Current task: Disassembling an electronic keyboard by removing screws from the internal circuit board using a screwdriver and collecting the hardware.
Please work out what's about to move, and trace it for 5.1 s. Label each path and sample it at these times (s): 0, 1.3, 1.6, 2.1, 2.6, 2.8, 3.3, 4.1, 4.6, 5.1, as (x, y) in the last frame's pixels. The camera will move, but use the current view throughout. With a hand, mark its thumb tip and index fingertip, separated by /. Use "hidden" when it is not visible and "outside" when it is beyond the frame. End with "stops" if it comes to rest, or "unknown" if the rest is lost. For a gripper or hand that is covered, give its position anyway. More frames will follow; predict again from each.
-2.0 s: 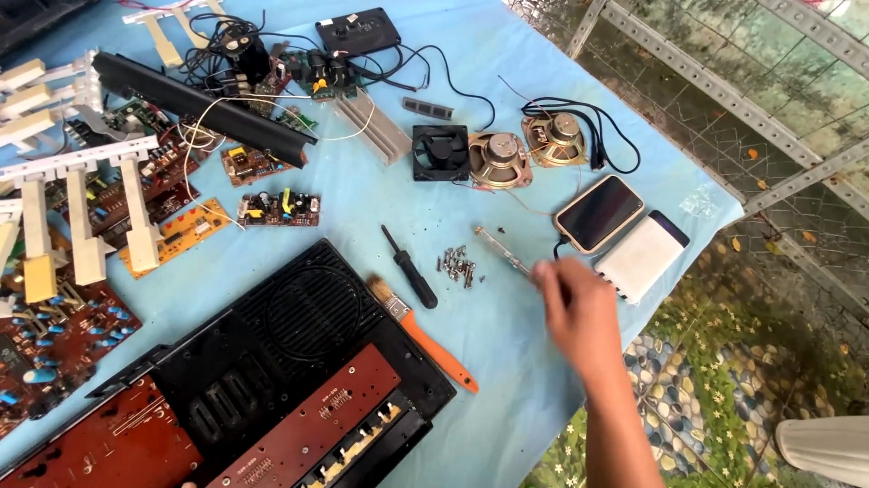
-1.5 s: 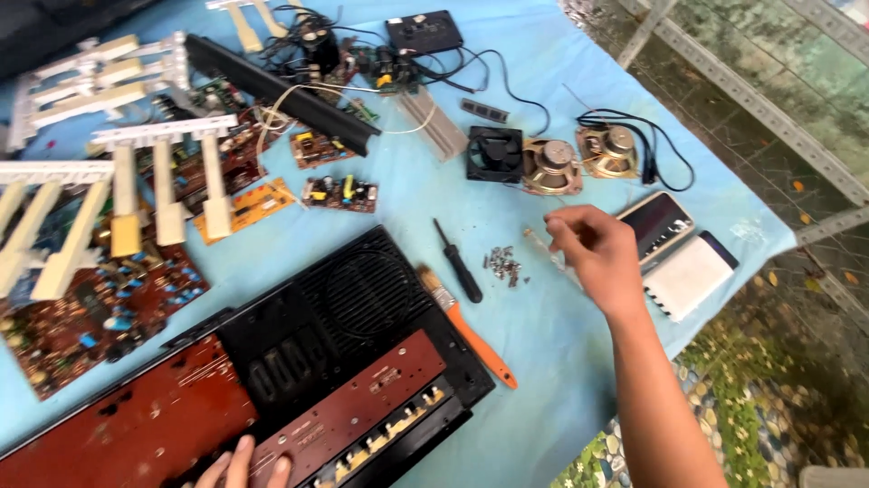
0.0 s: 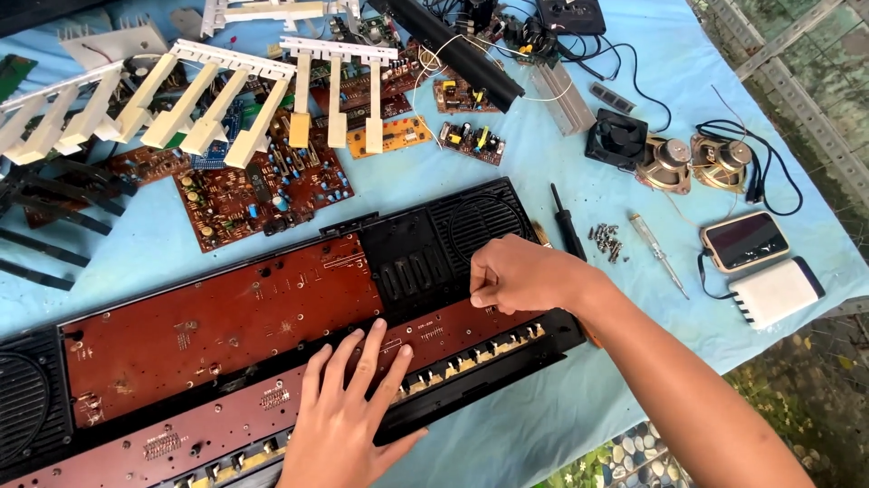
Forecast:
clear-handled tester screwdriver: (657, 253) (657, 253) (657, 253) (657, 253) (685, 244) (615, 264) (527, 284) (498, 314) hidden hidden
right hand: (483, 302)/(486, 304) (471, 303)/(495, 303) (473, 304)/(496, 305) (581, 246)/(582, 262) (670, 235)/(680, 229) (616, 267)/(657, 216) (523, 295)/(524, 264) (501, 334)/(527, 318) (491, 323)/(503, 288) (495, 312)/(544, 316)

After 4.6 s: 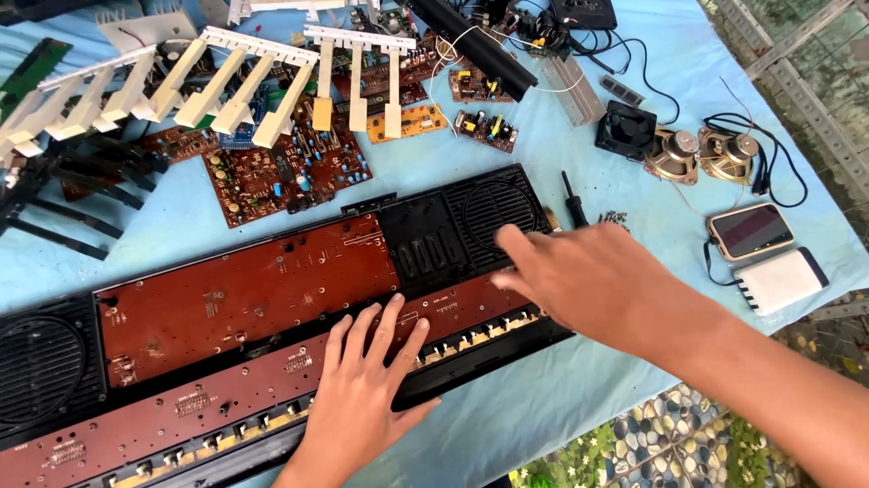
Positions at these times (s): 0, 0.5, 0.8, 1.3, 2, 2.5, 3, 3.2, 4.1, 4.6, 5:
clear-handled tester screwdriver: hidden hidden hidden (577, 255) (503, 286) (497, 281) (543, 246) (541, 248) (520, 239) (505, 238) (515, 237)
right hand: (506, 290)/(518, 258) (510, 280)/(556, 284) (516, 290)/(553, 282) (582, 243)/(593, 246) (490, 286)/(500, 283) (489, 278)/(500, 278) (605, 203)/(585, 223) (589, 203)/(572, 219) (563, 177)/(545, 200) (525, 166)/(517, 190) (554, 173)/(538, 198)

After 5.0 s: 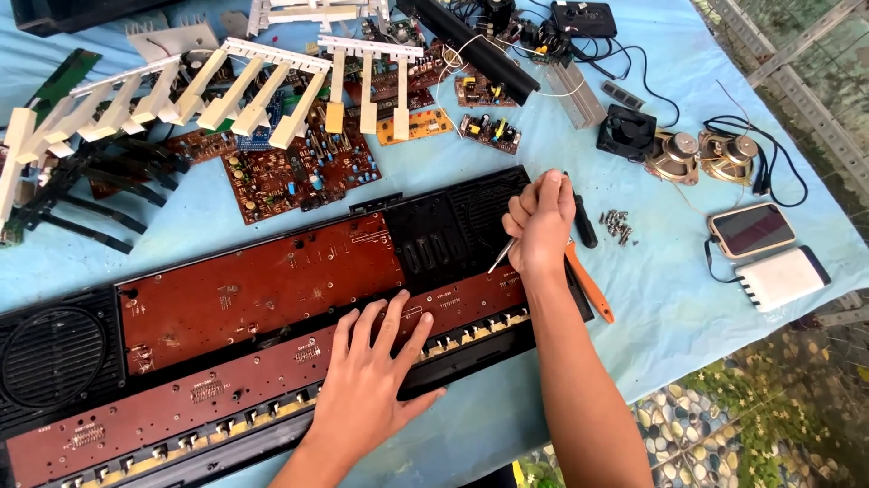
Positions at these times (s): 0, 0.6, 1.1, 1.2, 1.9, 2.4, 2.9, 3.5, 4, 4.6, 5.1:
clear-handled tester screwdriver: (517, 236) (494, 236) (489, 263) (489, 265) (511, 238) (534, 213) (508, 290) (646, 271) (643, 279) (669, 271) (648, 242)
left hand: (445, 392)/(428, 318) (445, 393)/(427, 320) (445, 392)/(426, 319) (445, 393)/(427, 320) (445, 393)/(426, 322) (444, 394)/(424, 323) (444, 395)/(425, 323) (443, 395)/(424, 322) (451, 423)/(431, 348) (437, 428)/(448, 403) (455, 423)/(448, 366)
right hand: (554, 173)/(539, 198) (503, 161)/(489, 185) (478, 176)/(482, 181) (476, 178)/(482, 183) (458, 185)/(466, 186) (507, 214)/(510, 203) (494, 286)/(491, 277) (618, 267)/(620, 271) (621, 274)/(630, 276) (644, 255)/(637, 249) (627, 238)/(626, 226)

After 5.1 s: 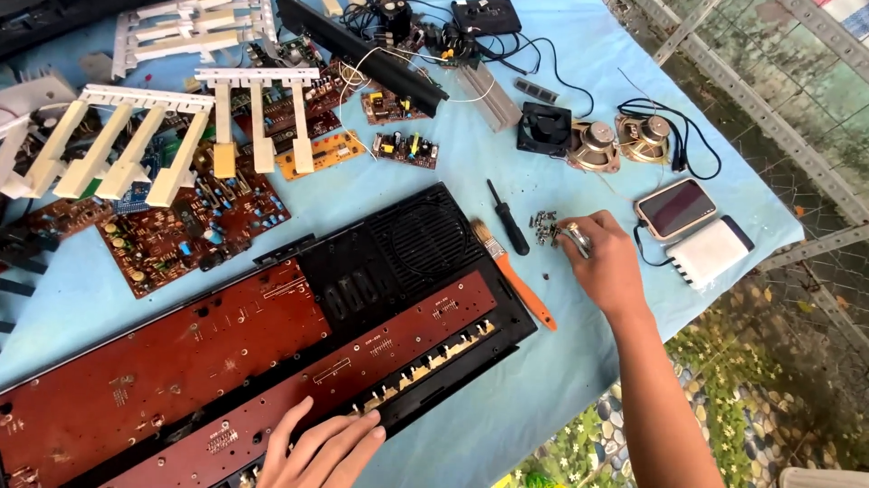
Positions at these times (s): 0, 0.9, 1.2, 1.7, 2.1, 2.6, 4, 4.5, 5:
clear-handled tester screwdriver: (580, 241) (574, 251) (571, 249) (594, 254) (606, 287) (455, 298) (424, 268) (415, 277) (434, 279)
left hand: outside/(387, 422) (371, 447)/(376, 425) (368, 445)/(374, 423) (369, 447)/(374, 423) (372, 454)/(375, 426) (379, 447)/(364, 392) (374, 451)/(364, 397) (374, 451)/(365, 406) (373, 455)/(366, 409)
right hand: (559, 239)/(556, 227) (558, 249)/(556, 245) (554, 247)/(556, 242) (563, 251)/(558, 250) (574, 289)/(566, 293) (430, 310)/(436, 314) (418, 311)/(424, 306) (419, 314)/(426, 309) (415, 300)/(437, 299)

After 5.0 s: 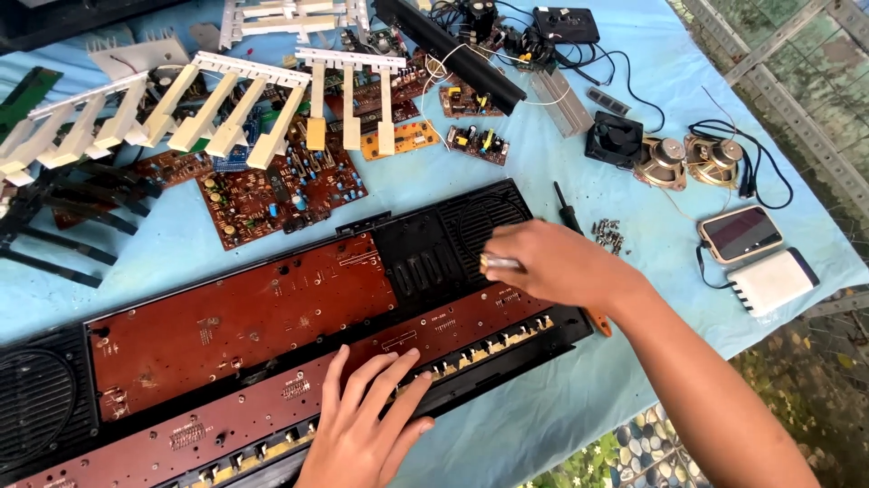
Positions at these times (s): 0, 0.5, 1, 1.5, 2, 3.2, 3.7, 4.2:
clear-handled tester screwdriver: (506, 263) (493, 299) (583, 267) (657, 227) (626, 239) (623, 241) (617, 234) (624, 232)
right hand: (485, 280)/(506, 282) (496, 297)/(496, 297) (572, 270)/(563, 261) (642, 223)/(630, 212) (616, 240)/(624, 234) (612, 241)/(618, 235) (610, 241)/(626, 249) (612, 238)/(624, 245)

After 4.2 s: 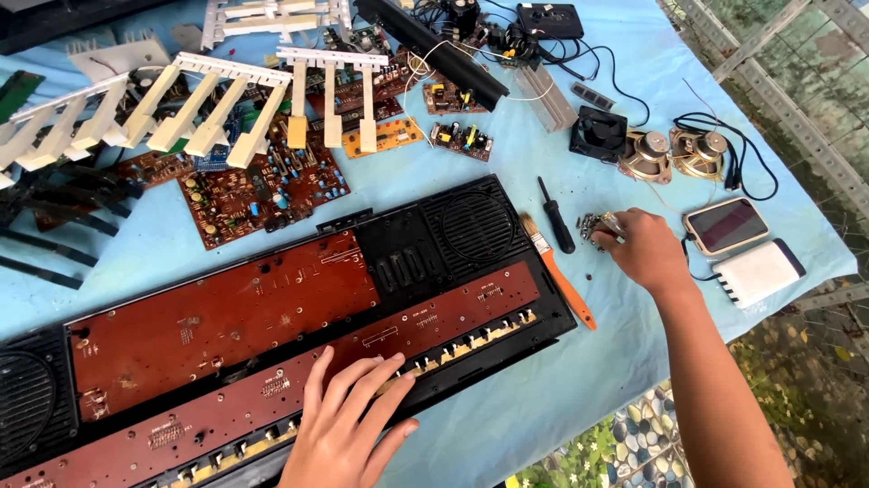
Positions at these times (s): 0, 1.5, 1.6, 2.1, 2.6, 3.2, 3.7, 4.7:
clear-handled tester screwdriver: (611, 228) (456, 274) (458, 272) (461, 284) (450, 303) (461, 314) (451, 312) (450, 316)
left hand: (417, 422)/(416, 371) (407, 406)/(389, 350) stops
right hand: (599, 234)/(611, 241) (469, 283)/(495, 283) (471, 285)/(496, 282) (476, 288)/(485, 290) (458, 307)/(456, 304) (455, 320)/(437, 312) (457, 310)/(442, 304) (462, 312)/(450, 306)

